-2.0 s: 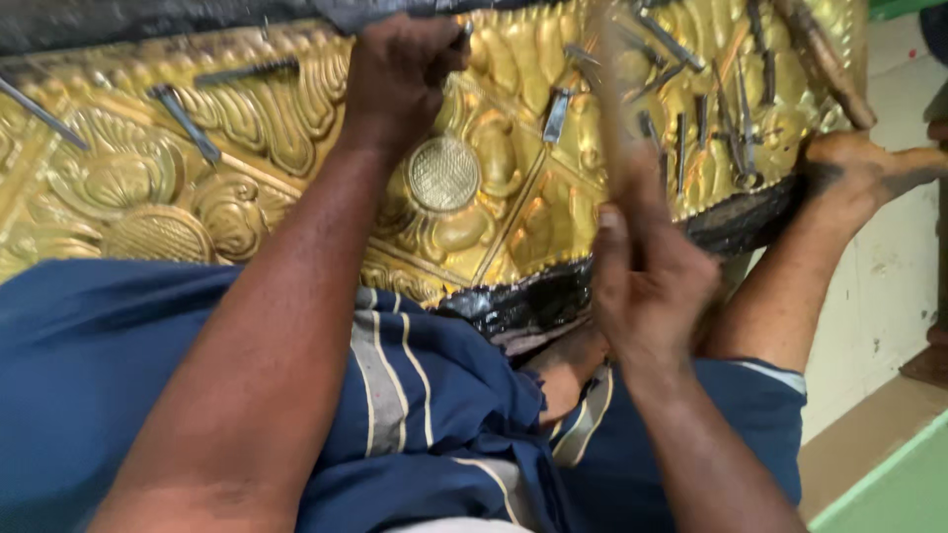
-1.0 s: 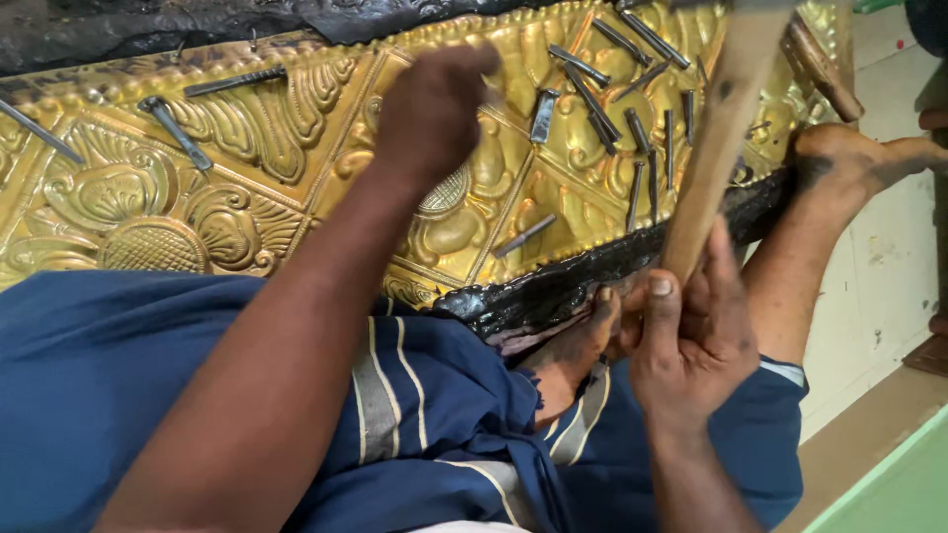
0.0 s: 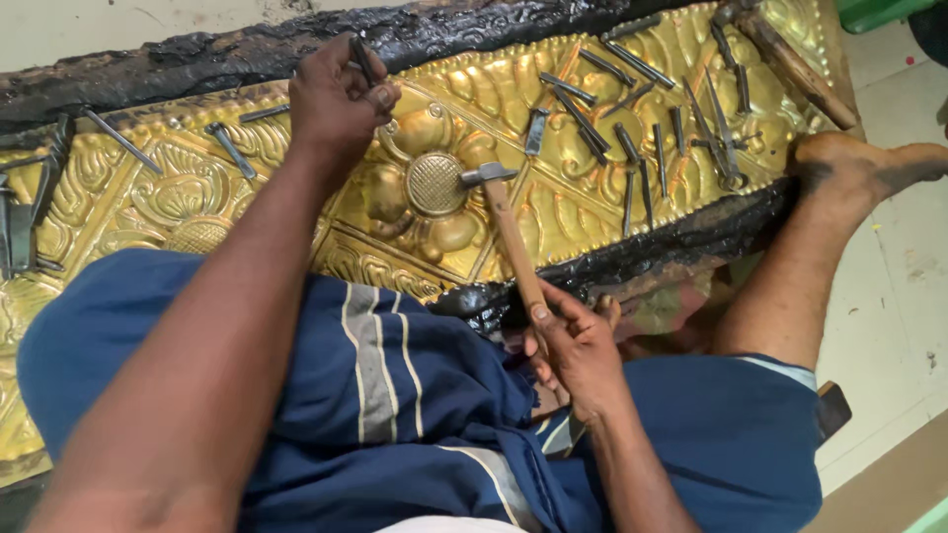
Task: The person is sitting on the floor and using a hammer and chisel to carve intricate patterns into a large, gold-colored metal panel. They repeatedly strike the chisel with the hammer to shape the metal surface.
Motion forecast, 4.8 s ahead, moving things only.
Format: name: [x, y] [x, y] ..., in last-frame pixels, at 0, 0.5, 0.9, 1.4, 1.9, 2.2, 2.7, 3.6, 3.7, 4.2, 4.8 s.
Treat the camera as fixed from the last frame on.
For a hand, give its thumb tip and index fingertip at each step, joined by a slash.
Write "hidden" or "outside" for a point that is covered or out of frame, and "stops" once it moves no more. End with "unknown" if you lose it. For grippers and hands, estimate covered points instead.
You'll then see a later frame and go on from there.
small hammer with a light wooden handle and blue stripe: [512, 252] [535, 234] [662, 114] [505, 144] [581, 232] [545, 247] [562, 260] [558, 221] [556, 235] [553, 168] [569, 111]
short thin steel chisel: [363, 62] [417, 71] [430, 80] [428, 85] [739, 215] [739, 215] [653, 210] [370, 72] [369, 75] [421, 71] [430, 70]
left hand: [392, 93]/[380, 87] [434, 78]/[429, 91] [434, 88]/[431, 98] [427, 90]/[433, 95] [421, 72]/[429, 68] [514, 96]/[527, 67] [447, 129]/[454, 131] [400, 85]/[387, 65] [392, 77]/[383, 63] [448, 74]/[429, 92] [448, 84]/[432, 94]
right hand: [537, 309]/[530, 282] [539, 303]/[550, 259] [615, 225]/[668, 166] [532, 223]/[538, 163] [591, 302]/[603, 262] [575, 290]/[584, 260] [645, 239]/[654, 225] [555, 276]/[578, 229] [557, 267]/[554, 243] [548, 239]/[569, 175] [579, 197]/[592, 136]

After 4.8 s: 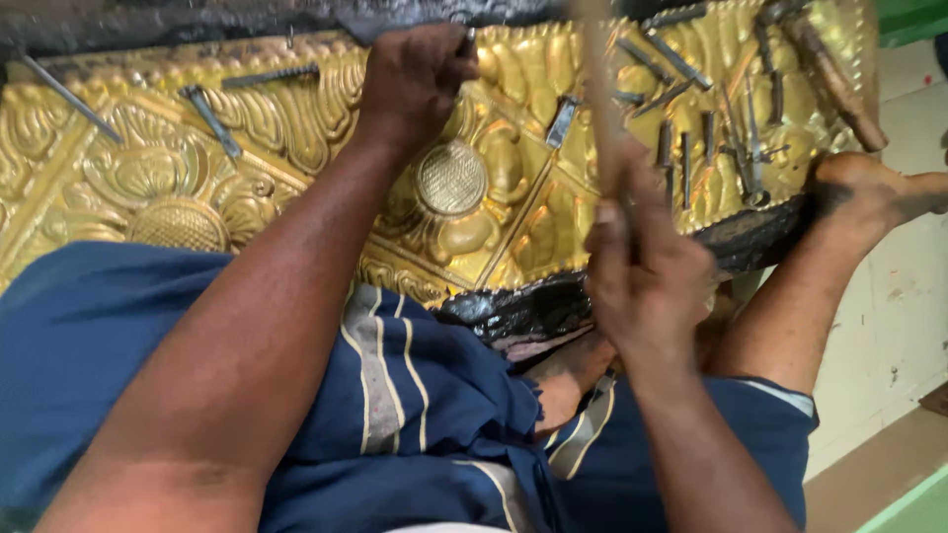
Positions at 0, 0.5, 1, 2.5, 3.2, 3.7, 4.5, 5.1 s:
small hammer with a light wooden handle and blue stripe: [606, 111] [616, 124] [616, 148] [579, 124] [602, 114] [605, 159] [671, 111] [546, 139]
short thin steel chisel: [467, 43] [457, 65] [465, 72] [467, 84] [468, 85] [461, 94] [453, 79] [456, 84]
left hand: [475, 59]/[456, 69] [473, 65]/[459, 72] [473, 72]/[464, 77] [484, 70]/[475, 84] [470, 67]/[468, 78] [468, 87]/[464, 95] [466, 84]/[458, 89] [469, 86]/[467, 91]
right hand: [611, 208]/[638, 146] [603, 223]/[648, 149] [613, 223]/[614, 164] [608, 220]/[628, 153] [631, 216]/[645, 155] [600, 239]/[615, 173] [661, 231]/[707, 162] [593, 217]/[593, 151]

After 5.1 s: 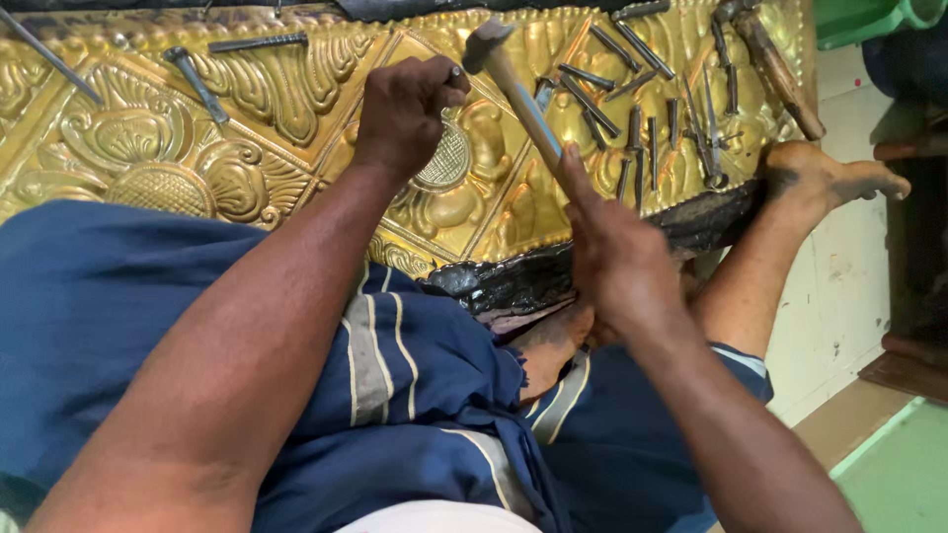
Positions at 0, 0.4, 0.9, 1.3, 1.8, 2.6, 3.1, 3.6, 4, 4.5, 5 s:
small hammer with a light wooden handle and blue stripe: [539, 133] [563, 136] [597, 195] [536, 181] [578, 204] [538, 169] [633, 152] [545, 154] [571, 143] [558, 138] [585, 148]
short thin steel chisel: [452, 78] [454, 100] [453, 110] [441, 114] [438, 105] [433, 89] [440, 83] [440, 74] [438, 75] [442, 70] [442, 41]
left hand: [463, 79]/[460, 84] [454, 88]/[460, 93] [456, 107]/[462, 102] [447, 110]/[465, 98] [438, 116]/[449, 105] [445, 92]/[453, 92] [451, 95]/[462, 91] [466, 85]/[465, 82] [459, 86]/[457, 84] [467, 78]/[462, 77] [465, 53]/[449, 46]
right hand: [586, 211]/[587, 147] [594, 230]/[602, 180] [599, 259]/[609, 231] [574, 250]/[573, 197] [598, 272]/[649, 250] [583, 264]/[577, 191] [643, 260]/[718, 229] [575, 255]/[583, 195] [590, 249]/[617, 193] [596, 255]/[609, 198] [598, 255]/[629, 205]

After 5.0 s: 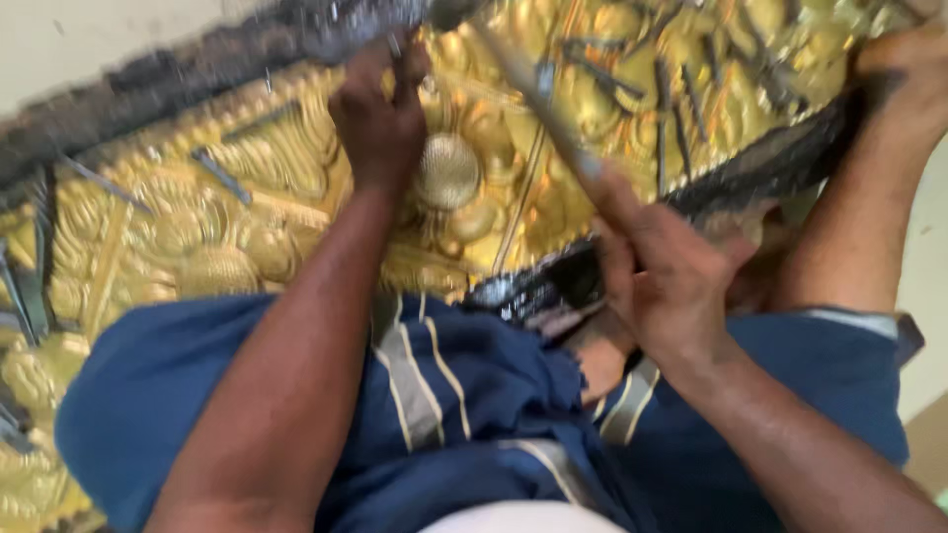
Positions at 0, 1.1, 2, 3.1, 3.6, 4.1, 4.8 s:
small hammer with a light wooden handle and blue stripe: [548, 118] [714, 88] [510, 97] [505, 116] [640, 78] [502, 116] [510, 132]
short thin steel chisel: [398, 62] [418, 73] [418, 71] [416, 75] [419, 70] [418, 77] [415, 94]
left hand: [422, 64]/[407, 64] [420, 75]/[424, 77] [425, 71]/[423, 76] [424, 76]/[425, 79] [424, 77]/[422, 84] [412, 82]/[428, 87] [412, 98]/[429, 91]
right hand: [599, 219]/[607, 161] [626, 189]/[657, 118] [572, 184]/[553, 132] [573, 192]/[558, 133] [615, 197]/[642, 121] [594, 192]/[590, 119] [573, 211]/[557, 162]

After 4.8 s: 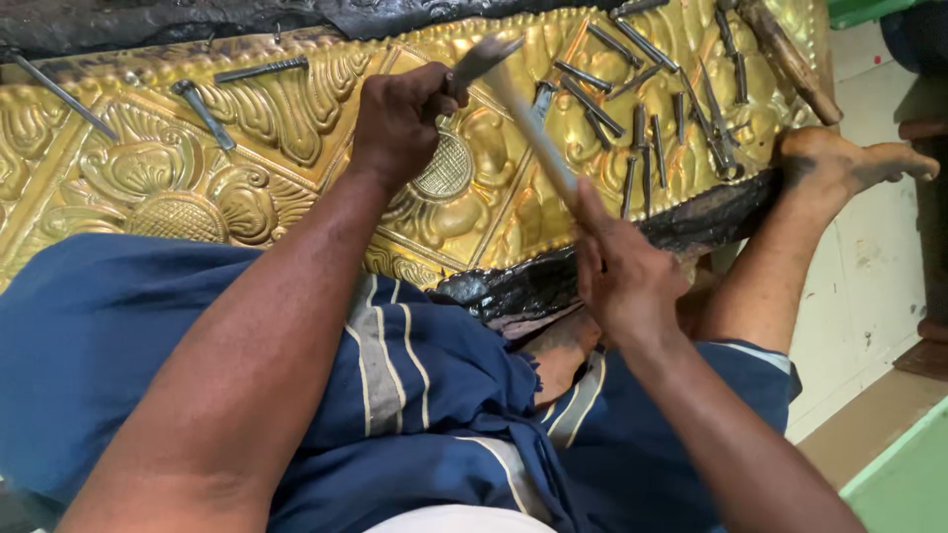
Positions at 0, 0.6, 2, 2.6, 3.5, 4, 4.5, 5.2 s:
small hammer with a light wooden handle and blue stripe: [542, 148] [553, 143] [555, 173] [549, 158] [541, 159] [576, 154] [650, 181] [587, 221]
short thin steel chisel: [446, 87] [447, 98] [442, 117] [430, 123] [442, 102] [446, 91] [485, 119] [386, 14]
left hand: [442, 90]/[462, 88] [451, 96]/[457, 93] [440, 131]/[455, 112] [442, 121]/[457, 112] [452, 107]/[464, 103] [451, 92]/[465, 93] [462, 78]/[460, 59] [405, 37]/[407, 16]
right hand: [581, 236]/[584, 188] [584, 234]/[598, 168] [586, 251]/[592, 211] [580, 239]/[594, 188] [576, 252]/[585, 185] [598, 237]/[625, 182] [649, 276]/[688, 230] [586, 302]/[606, 261]

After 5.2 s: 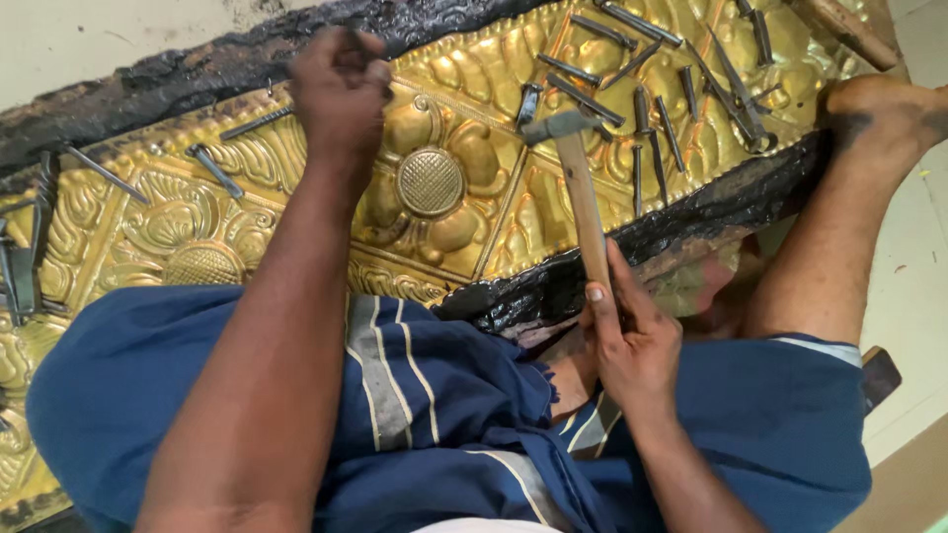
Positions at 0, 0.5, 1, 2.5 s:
small hammer with a light wooden handle and blue stripe: [584, 207] [555, 127] [555, 111] [501, 106]
short thin steel chisel: [355, 49] [410, 80] [408, 82] [415, 88]
left hand: [382, 65]/[380, 45] [422, 83]/[415, 77] [417, 80]/[416, 86] [415, 84]/[423, 86]
right hand: [593, 290]/[611, 245] [571, 229]/[592, 163] [562, 205]/[564, 134] [554, 194]/[552, 128]

